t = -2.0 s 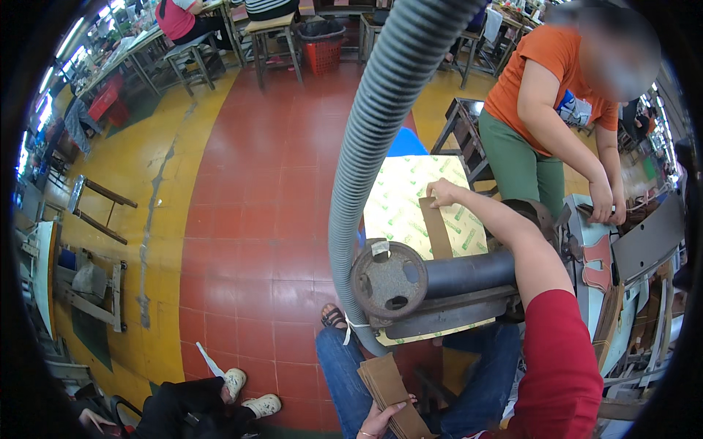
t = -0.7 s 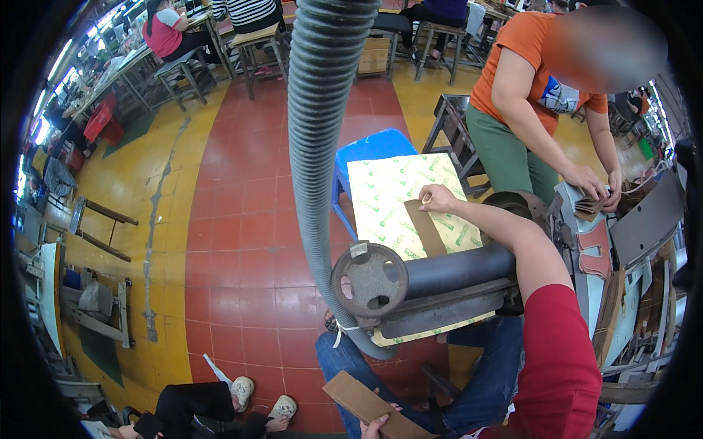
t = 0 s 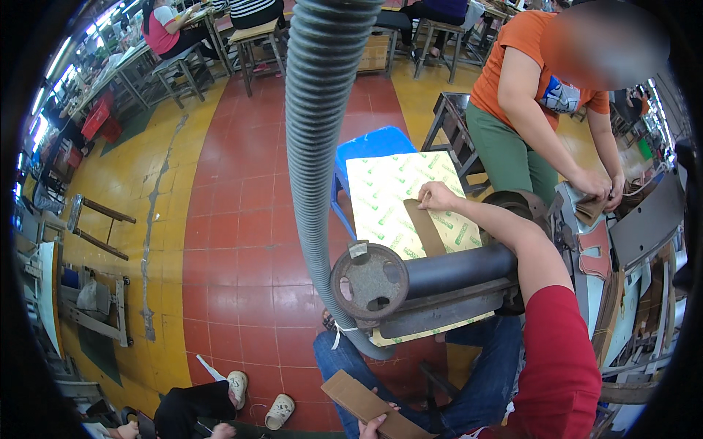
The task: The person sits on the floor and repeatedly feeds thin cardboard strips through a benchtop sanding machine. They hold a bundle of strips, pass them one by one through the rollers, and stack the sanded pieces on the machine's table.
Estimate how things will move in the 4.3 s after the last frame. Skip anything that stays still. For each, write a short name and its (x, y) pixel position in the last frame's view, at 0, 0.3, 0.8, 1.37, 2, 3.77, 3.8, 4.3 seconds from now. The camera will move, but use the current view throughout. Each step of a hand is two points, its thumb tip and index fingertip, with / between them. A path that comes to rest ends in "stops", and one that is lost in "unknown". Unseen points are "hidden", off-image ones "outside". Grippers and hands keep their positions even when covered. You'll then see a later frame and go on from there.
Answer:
brown cardboard strip: (425, 228) (421, 227) (384, 163) (399, 163) (410, 200) stops
stack of wide brown cardboard strips: (373, 408) (374, 408) (371, 406) (375, 411) (384, 404) (408, 383) (407, 385) (415, 393)
brown cardboard strip: hidden hidden hidden hidden hidden (446, 341) (448, 340) (446, 304)
left hand: (378, 408)/(377, 384) (378, 407)/(377, 383) (378, 408)/(378, 383) (371, 416)/(376, 389) (392, 410)/(383, 376) (418, 376)/(415, 353) (417, 378)/(414, 353) (421, 389)/(427, 364)
right hand: (421, 209)/(423, 201) (416, 206)/(414, 200) (413, 176)/(418, 173) (425, 149)/(425, 142) (437, 175)/(439, 157) (463, 363)/(461, 360) (464, 357)/(463, 355) (458, 330)/(457, 319)

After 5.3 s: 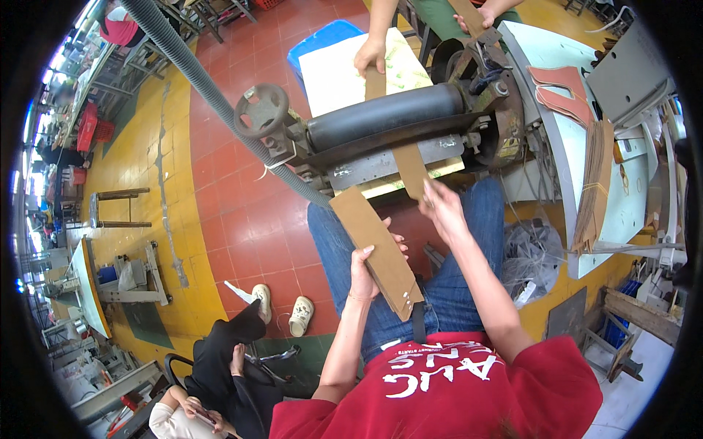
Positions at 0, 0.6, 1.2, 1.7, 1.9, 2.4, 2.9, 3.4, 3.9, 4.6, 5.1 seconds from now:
stack of wide brown cardboard strips: (376, 250) (379, 239) (374, 249) (379, 246) (376, 238) (375, 241) (373, 242) (373, 240) (364, 246) (369, 234) (371, 248)
brown cardboard strip: (412, 171) (374, 77) (374, 77) hidden hidden hidden hidden hidden hidden hidden hidden
brown cardboard strip: hidden (390, 214) (411, 191) (374, 83) (374, 83) (374, 83) hidden hidden hidden hidden hidden
brown cardboard strip: hidden hidden hidden hidden hidden hidden (413, 189) (413, 151) (413, 151) hidden hidden
brown cardboard strip: hidden hidden hidden hidden hidden hidden hidden hidden (417, 194) (377, 85) (377, 85)
brown cardboard strip: hidden hidden hidden hidden hidden hidden hidden hidden hidden (392, 221) (417, 186)
left hand: (371, 244)/(387, 220) (390, 228)/(391, 216) (362, 234)/(377, 215) (370, 230)/(386, 218) (377, 230)/(388, 223) (369, 224)/(383, 211) (362, 227)/(371, 212) (372, 226)/(374, 213) (348, 233)/(365, 212) (376, 222)/(377, 212) (352, 231)/(372, 215)
right hand: (425, 187)/(422, 180) (423, 246)/(424, 241) (435, 211)/(431, 212) (425, 206)/(418, 205) (410, 261)/(413, 249) (420, 243)/(424, 235) (433, 215)/(435, 212) (420, 196)/(431, 182) (436, 213)/(431, 218) (417, 254)/(414, 248) (434, 193)/(429, 196)

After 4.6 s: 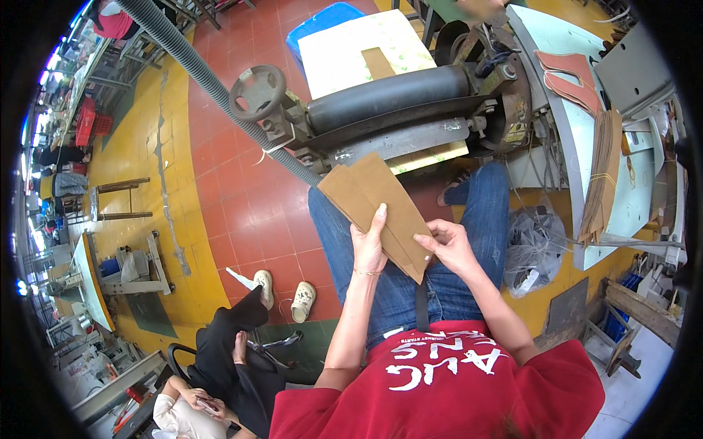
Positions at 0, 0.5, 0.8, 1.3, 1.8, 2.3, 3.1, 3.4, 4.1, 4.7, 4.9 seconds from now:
stack of wide brown cardboard strips: (371, 219) (373, 233) (359, 220) (364, 229) (375, 222) (365, 223) (375, 223) (359, 218) (356, 239) (354, 224) (355, 235)
brown cardboard strip: (395, 205) (421, 170) (412, 137) (412, 137) (412, 137) hidden hidden hidden hidden hidden hidden
brown cardboard strip: hidden hidden (389, 209) (410, 177) (367, 61) (367, 61) (367, 61) (367, 61) hidden hidden hidden
brown cardboard strip: hidden hidden hidden hidden hidden (404, 184) (381, 68) (381, 68) hidden hidden hidden
brown cardboard strip: hidden hidden hidden hidden hidden hidden hidden (400, 210) (420, 160) (378, 59) (378, 59)
brown cardboard strip: hidden hidden hidden hidden hidden hidden hidden hidden hidden (395, 200) (422, 180)
left hand: (378, 207)/(380, 196) (353, 215)/(374, 200) (371, 209)/(370, 198) (347, 214)/(359, 193) (373, 208)/(372, 198) (367, 207)/(362, 191) (379, 208)/(375, 198) (377, 205)/(367, 192) (327, 226)/(350, 204) (360, 210)/(358, 198) (326, 222)/(350, 200)
right hand: (420, 239)/(418, 234) (438, 177)/(433, 180) (432, 170)/(444, 163) (432, 200)/(429, 203) (421, 160)/(434, 153) (428, 214)/(427, 213) (434, 189)/(427, 190) (425, 229)/(426, 225) (437, 151)/(433, 157) (422, 228)/(422, 225) (440, 203)/(437, 205)

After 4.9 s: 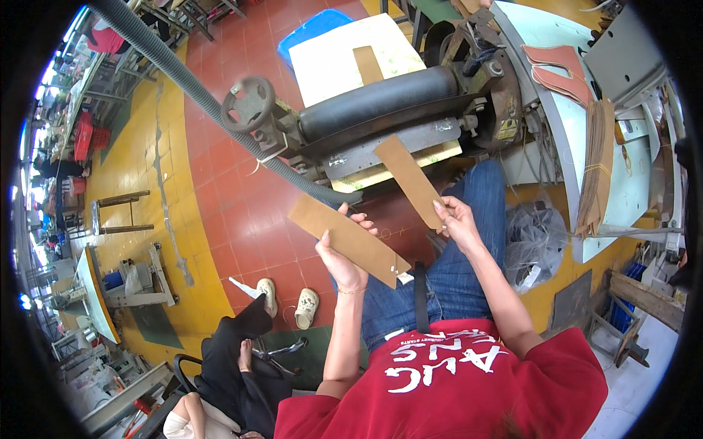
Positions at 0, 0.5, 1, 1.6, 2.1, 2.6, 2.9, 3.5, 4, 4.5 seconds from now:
stack of wide brown cardboard strips: (349, 239) (364, 229) (350, 233) (366, 232) (403, 190) (394, 148) (370, 65) hidden hidden hidden
brown cardboard strip: (412, 182) (369, 68) (369, 68) (369, 68) (369, 68) hidden hidden hidden hidden hidden
brown cardboard strip: hidden hidden (401, 179) (376, 68) (376, 68) (376, 68) hidden hidden hidden hidden
bundle of narrow brown cardboard strips: (595, 167) (595, 167) (595, 167) (595, 167) (595, 167) (595, 167) (595, 167) (602, 161) (466, 199) (422, 253)
yellow rubber band: (596, 168) (596, 168) (596, 168) (596, 168) (596, 168) (596, 168) (596, 168) (604, 170) (490, 242) (424, 276)
left hand: (323, 228)/(345, 205) (362, 219)/(367, 209) (347, 215)/(350, 201) (344, 216)/(363, 199) (393, 181)/(407, 174) (376, 227)/(382, 218) (371, 223)/(377, 216) (375, 221)/(379, 215) (453, 236)/(459, 180) (406, 241)/(449, 203)
right hand: (435, 204)/(432, 206) (440, 156)/(433, 166) (426, 206)/(426, 205) (423, 176)/(429, 167) (427, 213)/(421, 217) (413, 163)/(412, 161) (454, 213)/(458, 206) (591, 172)/(624, 166) (474, 274)/(503, 210) (452, 273)/(448, 258)

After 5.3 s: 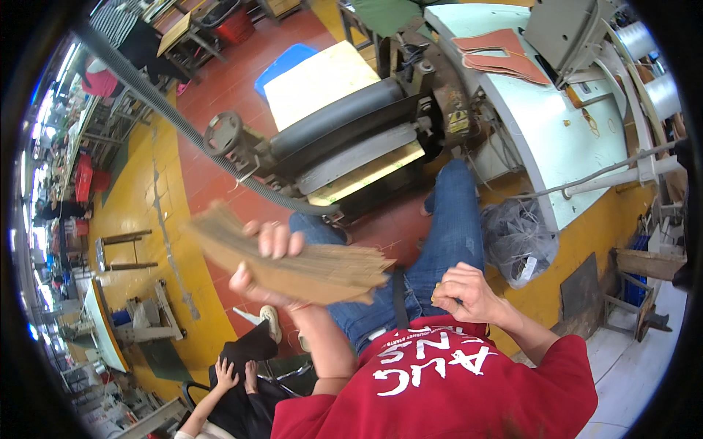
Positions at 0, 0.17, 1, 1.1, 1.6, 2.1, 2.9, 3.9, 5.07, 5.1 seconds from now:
bundle of narrow brown cardboard strips: (291, 263) (293, 268) (354, 248) (354, 250) (331, 262) (358, 258) (346, 223) (353, 234) (348, 240) (348, 241)
narrow brown cardboard strip: hidden hidden hidden hidden (364, 196) (360, 155) (303, 86) stops
narrow brown cardboard strip: hidden hidden hidden hidden hidden hidden (350, 173) (322, 78) stops
narrow brown cardboard strip: hidden hidden hidden hidden hidden hidden hidden (358, 183) (322, 93) (322, 93)
yellow rubber band: (437, 292) (479, 230) (550, 143) (550, 143) (550, 143) hidden hidden hidden hidden hidden
left hand: (241, 274)/(252, 224) (266, 285)/(283, 231) (367, 250)/(365, 232) (361, 247)/(359, 230) (325, 263)/(332, 241) (355, 260)/(361, 240) (352, 218)/(352, 206) (363, 228)/(364, 219) (348, 232)/(350, 220) (348, 234)/(350, 221)
right hand: (428, 307)/(437, 298) (484, 231)/(494, 228) (395, 278)/(403, 263) (398, 269)/(407, 258) (403, 212)/(406, 211) (378, 164)/(384, 160) (401, 220)/(403, 216) (402, 223)/(403, 220) (406, 199)/(406, 201) (409, 195)/(407, 198)

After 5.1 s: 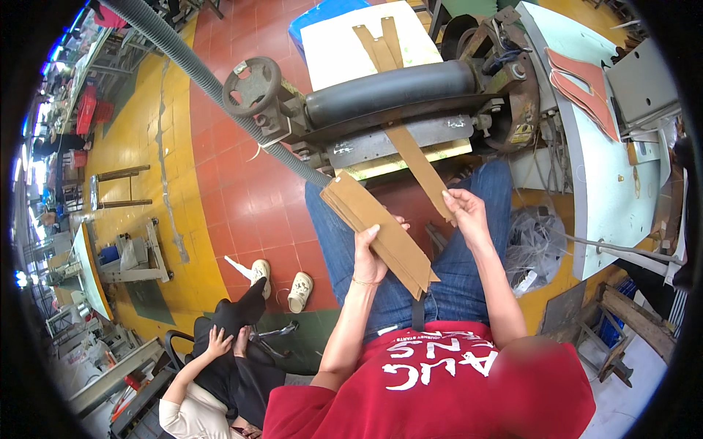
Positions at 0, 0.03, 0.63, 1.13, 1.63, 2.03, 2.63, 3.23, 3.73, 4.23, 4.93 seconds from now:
narrow brown cardboard strip: (422, 171) (424, 171) (420, 41) (420, 41) (420, 41) (420, 41) (420, 41) (420, 41) hidden hidden hidden
narrow brown cardboard strip: hidden hidden hidden (422, 168) (426, 144) (390, 50) hidden hidden hidden hidden hidden
narrow brown cardboard strip: hidden hidden hidden hidden hidden (418, 183) (392, 64) hidden hidden hidden hidden
narrow brown cardboard strip: hidden hidden hidden hidden hidden hidden hidden hidden (397, 210) (425, 145) hidden
right hand: (445, 197)/(443, 198) (448, 193)/(444, 195) (417, 235)/(418, 210) (447, 202)/(443, 199) (432, 154)/(440, 149) (443, 217)/(441, 220) (425, 180)/(432, 165) (444, 196)/(440, 199) (421, 253)/(424, 250) (434, 145)/(435, 145) (437, 177)/(430, 187)

